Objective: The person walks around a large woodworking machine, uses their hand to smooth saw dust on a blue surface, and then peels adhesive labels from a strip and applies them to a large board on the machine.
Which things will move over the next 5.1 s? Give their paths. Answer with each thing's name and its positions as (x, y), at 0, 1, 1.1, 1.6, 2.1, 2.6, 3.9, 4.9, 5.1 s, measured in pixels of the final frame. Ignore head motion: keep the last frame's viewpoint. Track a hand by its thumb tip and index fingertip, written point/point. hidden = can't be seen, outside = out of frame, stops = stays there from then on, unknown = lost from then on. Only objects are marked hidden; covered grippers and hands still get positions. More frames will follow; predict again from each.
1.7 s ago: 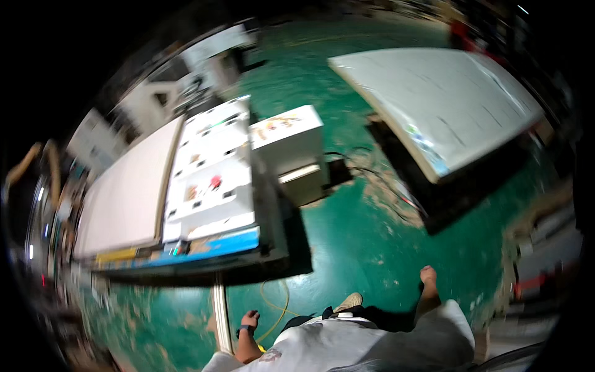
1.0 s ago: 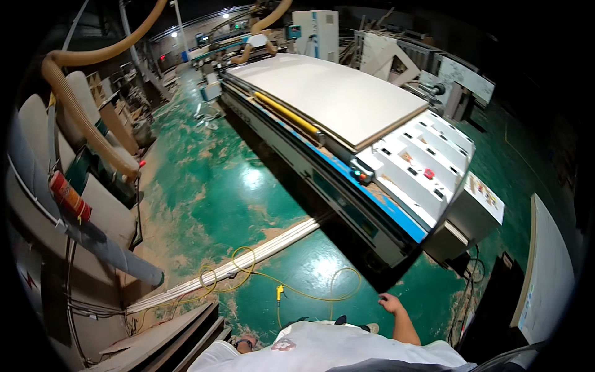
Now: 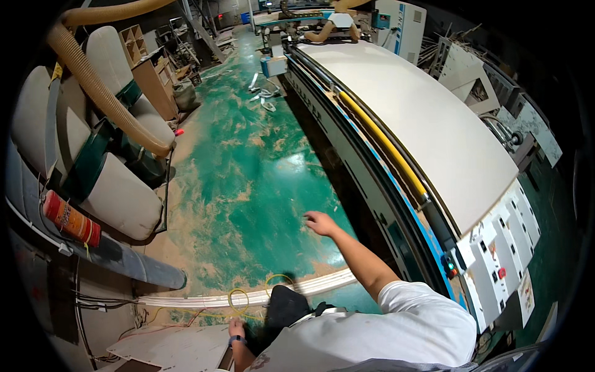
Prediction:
left hand: (239, 320)/(240, 318) (214, 213)/(214, 215) (214, 215)/(215, 216) (193, 184)/(194, 188) (184, 124)/(185, 125) (185, 122)/(186, 125) (191, 86)/(191, 88) (218, 52)/(218, 53) (219, 50)/(219, 52)
right hand: (308, 225)/(307, 217) (314, 203)/(317, 206) (307, 185)/(311, 187) (234, 122)/(236, 122) (263, 144)/(266, 147) (227, 85)/(230, 86) (227, 64)/(229, 65) (242, 60)/(243, 62) (242, 49)/(243, 51)

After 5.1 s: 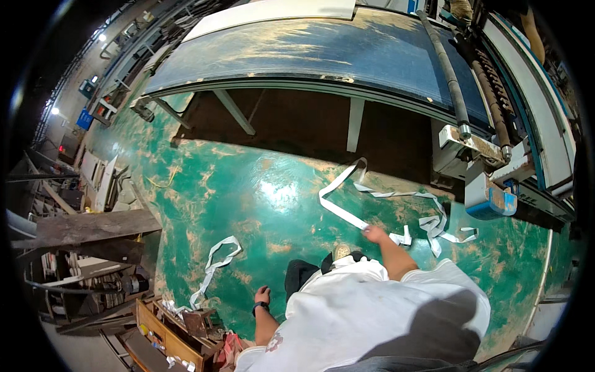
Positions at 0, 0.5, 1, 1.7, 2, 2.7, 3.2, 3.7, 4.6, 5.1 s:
left hand: (269, 288)/(267, 285) (244, 237)/(245, 238) (246, 150)/(247, 149) (254, 137)/(254, 137) (278, 90)/(281, 85) (296, 90)/(299, 83) stops
right hand: (364, 234)/(366, 230) (346, 192)/(350, 188) (362, 120)/(372, 109) (342, 99)/(346, 84) (345, 105)/(348, 88) (350, 108)/(360, 94) (349, 108)/(358, 93) (346, 105)/(349, 88) (342, 104)/(351, 89) (355, 106)/(368, 94)

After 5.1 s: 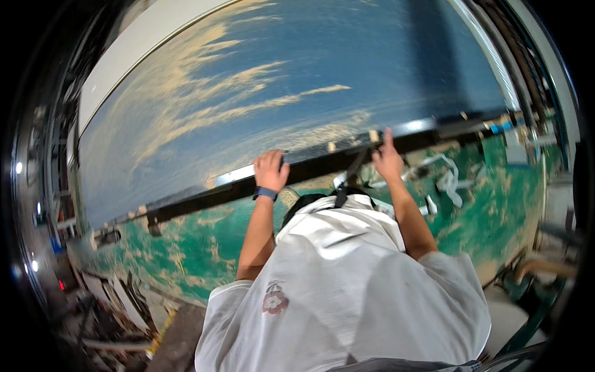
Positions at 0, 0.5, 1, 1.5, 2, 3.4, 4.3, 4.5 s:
patch of pale sawdust: (186, 67) (186, 67) (186, 67) (208, 44) (212, 46) (246, 78) stops
left hand: (286, 165)/(281, 153) (273, 150)/(262, 140) (180, 107)/(165, 115) (200, 34)/(205, 35) (221, 54)/(218, 46) (204, 114)/(194, 105) (424, 105)/(421, 87) (430, 112)/(424, 98)
right hand: (377, 153)/(390, 129) (396, 123)/(396, 125) (331, 90)/(340, 75) unknown

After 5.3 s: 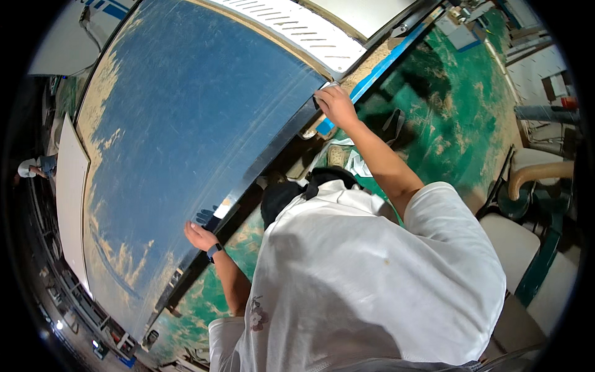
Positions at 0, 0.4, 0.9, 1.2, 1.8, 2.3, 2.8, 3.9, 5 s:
left hand: (192, 224)/(189, 221) (255, 248)/(247, 250) (252, 257)/(247, 258) (252, 250)/(249, 251) (254, 242)/(251, 242) (257, 247)/(258, 248) (257, 244)/(255, 244) (260, 244)/(259, 245) (257, 223)/(258, 219)
right hand: (319, 102)/(318, 95) (345, 102)/(353, 86) (335, 98)/(332, 94) (340, 88)/(337, 79) (319, 119)/(317, 96) (317, 125)/(313, 99) (326, 115)/(325, 89) (317, 126)/(310, 99) (297, 165)/(281, 141)

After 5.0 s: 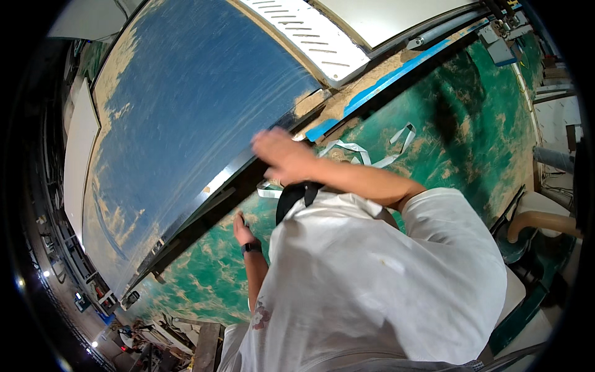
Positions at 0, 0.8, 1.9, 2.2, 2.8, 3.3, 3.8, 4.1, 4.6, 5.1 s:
left hand: (236, 214)/(239, 211) (178, 274)/(174, 253) outside outside (251, 305)/(257, 305) (165, 324)/(165, 325) (213, 327)/(218, 326) (192, 324)/(193, 322) (140, 316)/(139, 315) (129, 299)/(128, 296)
right hand: (270, 170)/(257, 145) (239, 232)/(213, 223) (180, 271)/(170, 263) (160, 279)/(152, 275) (143, 278)/(137, 273) (132, 284)/(128, 279) (139, 286)/(129, 283) (138, 287)/(134, 283) (136, 286)/(132, 283) (134, 288)/(130, 286)

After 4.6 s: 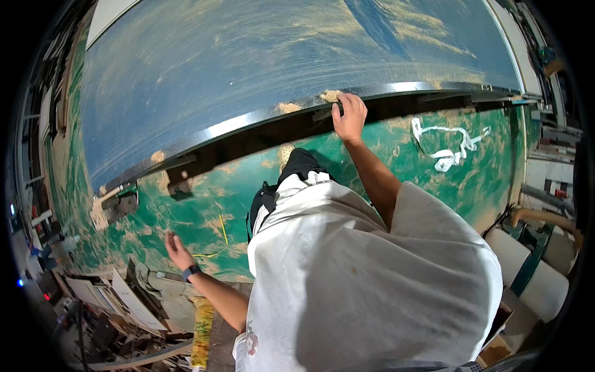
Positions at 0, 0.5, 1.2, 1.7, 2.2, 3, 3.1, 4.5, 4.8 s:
left hand: (174, 236)/(167, 233) (181, 168)/(176, 160) (211, 154)/(204, 132) (204, 146)/(190, 127) stops
right hand: (334, 107)/(340, 94) (319, 112)/(327, 97) (330, 118)/(343, 98) (331, 122)/(334, 100) (327, 117)/(331, 93) (336, 118)/(338, 93) (335, 118)/(338, 93) (328, 117)/(330, 92) (330, 122)/(333, 99)

